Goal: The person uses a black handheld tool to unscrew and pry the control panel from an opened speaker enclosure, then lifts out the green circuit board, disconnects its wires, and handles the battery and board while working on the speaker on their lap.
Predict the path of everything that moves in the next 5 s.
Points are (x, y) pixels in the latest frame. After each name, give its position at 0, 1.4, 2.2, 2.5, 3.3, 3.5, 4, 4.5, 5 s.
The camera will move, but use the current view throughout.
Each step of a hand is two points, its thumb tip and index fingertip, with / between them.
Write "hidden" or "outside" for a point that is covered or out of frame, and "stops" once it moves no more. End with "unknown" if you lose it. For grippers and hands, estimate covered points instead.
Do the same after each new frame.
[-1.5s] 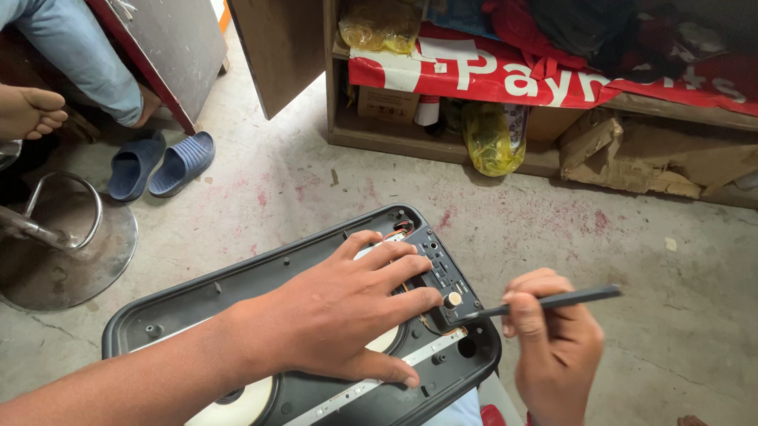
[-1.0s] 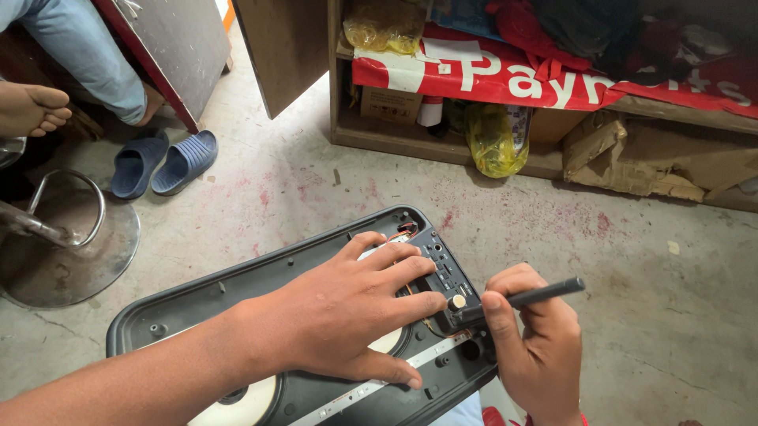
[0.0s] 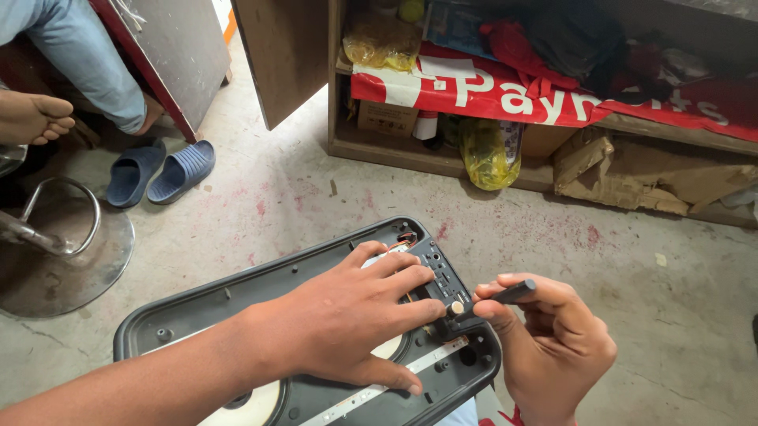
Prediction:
black screwdriver: (502, 297) (511, 281) (515, 275) (520, 273) (501, 274) (503, 276) (513, 285) (507, 266) (498, 275)
opened black speaker enclosure: (315, 346) (328, 340) stops
left hand: (414, 397)/(437, 308) (421, 383)/(450, 307) (421, 380)/(445, 299) (421, 373)/(449, 297) (412, 379)/(440, 299) (417, 378)/(444, 301) (417, 378)/(444, 298) stops
right hand: (484, 295)/(508, 278) (553, 286)/(512, 265) (545, 239)/(516, 269) (560, 253)/(509, 280) (535, 265)/(501, 267) (537, 267)/(494, 287) (565, 279)/(509, 273) (533, 262)/(490, 276) (538, 271)/(496, 259)

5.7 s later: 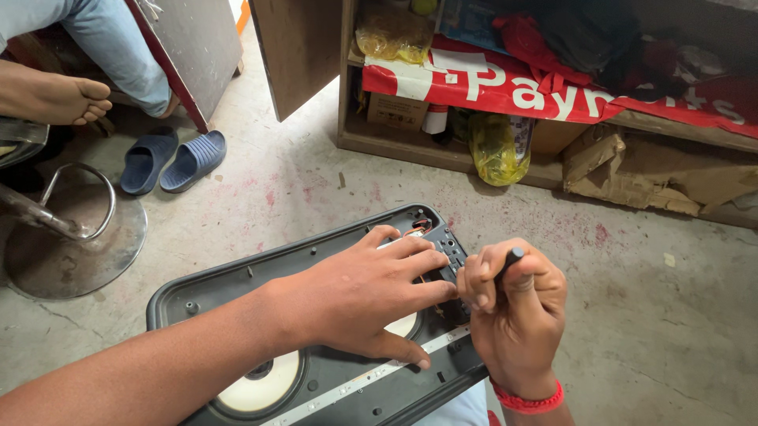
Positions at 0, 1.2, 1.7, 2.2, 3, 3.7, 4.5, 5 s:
black screwdriver: (506, 265) (502, 273) (503, 268) (500, 279) (492, 270) (464, 263) (468, 212) (477, 215)
opened black speaker enclosure: (335, 330) (335, 331) (335, 330) (332, 330) (327, 327) (316, 313) (332, 292) (336, 295)
left hand: (420, 371)/(449, 292) (423, 372)/(452, 294) (424, 375)/(453, 295) (422, 375)/(452, 293) (416, 369)/(446, 289) (402, 347)/(431, 277) (403, 283)/(421, 232) (409, 293)/(424, 239)
right hand: (531, 262)/(491, 275) (503, 268)/(501, 249) (501, 281)/(537, 237) (485, 289)/(521, 244) (472, 284)/(505, 236) (446, 270)/(468, 227) (452, 211)/(482, 172) (460, 219)/(495, 183)

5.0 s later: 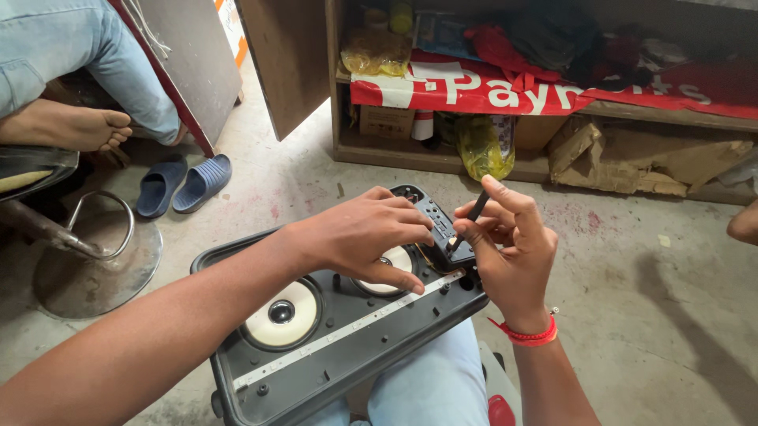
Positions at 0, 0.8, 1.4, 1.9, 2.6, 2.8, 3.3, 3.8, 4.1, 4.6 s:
black screwdriver: (473, 214) (477, 240) (479, 248) (490, 244) (478, 254) (481, 246) (484, 251) stops
opened black speaker enclosure: (343, 305) (343, 318) (343, 325) stops
left hand: (415, 297)/(425, 244) (418, 324)/(424, 267) (421, 343)/(430, 277) (421, 343)/(429, 278) (441, 303)/(440, 265) (439, 298)/(443, 279) (416, 301)/(452, 299) (417, 299)/(463, 295) (428, 300)/(469, 291) (433, 302)/(469, 290)
right hand: (457, 221)/(486, 182) (474, 247)/(489, 208) (479, 257)/(481, 217) (479, 255)/(487, 216) (485, 255)/(490, 219) (473, 253)/(487, 213) (488, 254)/(508, 206) (477, 269)/(501, 232) (494, 261)/(511, 229) (487, 257)/(508, 220)

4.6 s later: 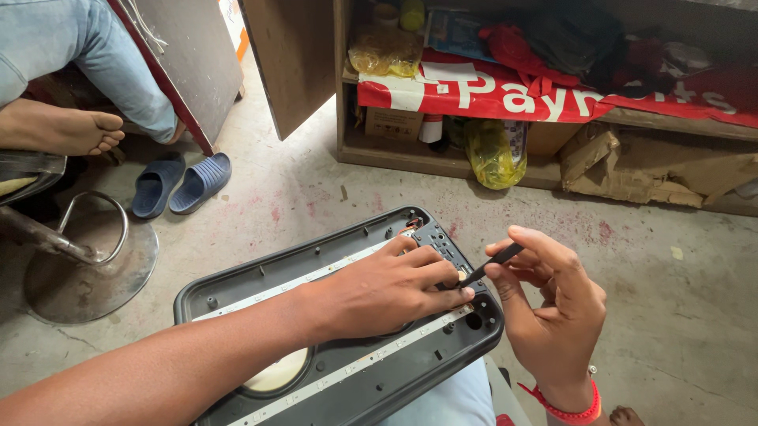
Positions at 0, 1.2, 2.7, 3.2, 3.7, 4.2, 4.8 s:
black screwdriver: (491, 263) (537, 260) (523, 257) (513, 249) stops
left hand: (436, 308)/(472, 297) (449, 290)/(442, 289) (452, 291)/(445, 293) (464, 306)/(442, 291) (450, 297)/(448, 299) (450, 292)/(456, 293) (467, 311)/(451, 293)
right hand: (493, 265)/(517, 229) (546, 258)/(595, 245) (510, 260)/(550, 222) (499, 244)/(532, 208) (514, 244)/(527, 210) (501, 257)/(527, 219) (517, 245)/(547, 211)

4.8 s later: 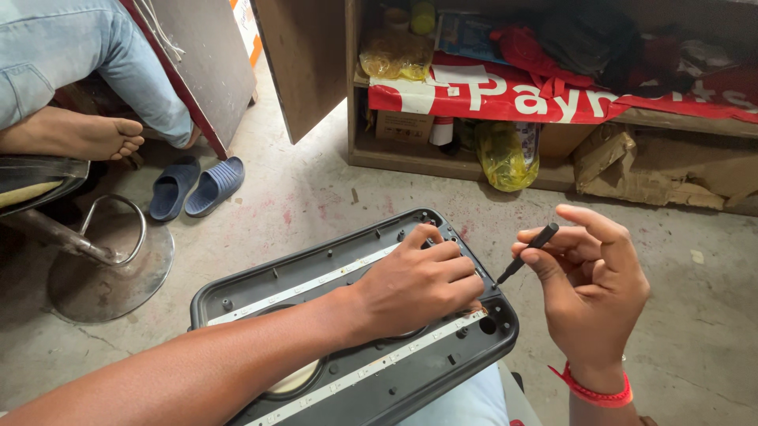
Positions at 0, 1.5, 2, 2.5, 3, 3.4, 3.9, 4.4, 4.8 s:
black screwdriver: (528, 252) (525, 249) (529, 252) (528, 251) (561, 248) (531, 283) stops
left hand: (479, 314)/(462, 297) (467, 303)/(464, 293) (482, 311)/(462, 288) (457, 294)/(473, 297) (483, 295)/(467, 281) (468, 256)/(452, 252) (462, 245)/(452, 240) (464, 249)/(452, 244) (459, 240)/(450, 237)
right hand: (529, 248)/(561, 214) (518, 251)/(550, 208) (521, 254)/(549, 211) (515, 258)/(551, 207) (550, 248)/(592, 205) (497, 281)/(512, 283) (493, 289)/(508, 274) (496, 292)/(498, 275) (496, 284)/(505, 277)

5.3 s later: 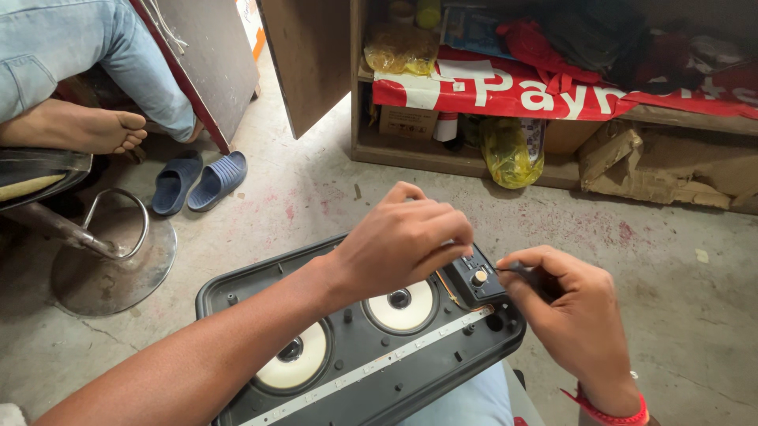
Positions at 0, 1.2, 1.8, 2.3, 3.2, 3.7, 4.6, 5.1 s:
black screwdriver: (533, 278) (529, 277) (549, 234) (508, 207) (482, 206) (473, 202) (454, 202) (461, 196)
left hand: (468, 253)/(459, 245) (405, 306)/(408, 294) (403, 267)/(406, 240) (411, 258)/(405, 224) (376, 237)/(385, 227) stops
right hand: (508, 279)/(503, 265) (502, 280)/(500, 264) (535, 229)/(545, 218) (499, 203)/(522, 186) (477, 206)/(493, 187) (463, 201)/(493, 160) (445, 198)/(443, 183) (453, 186)/(468, 159)

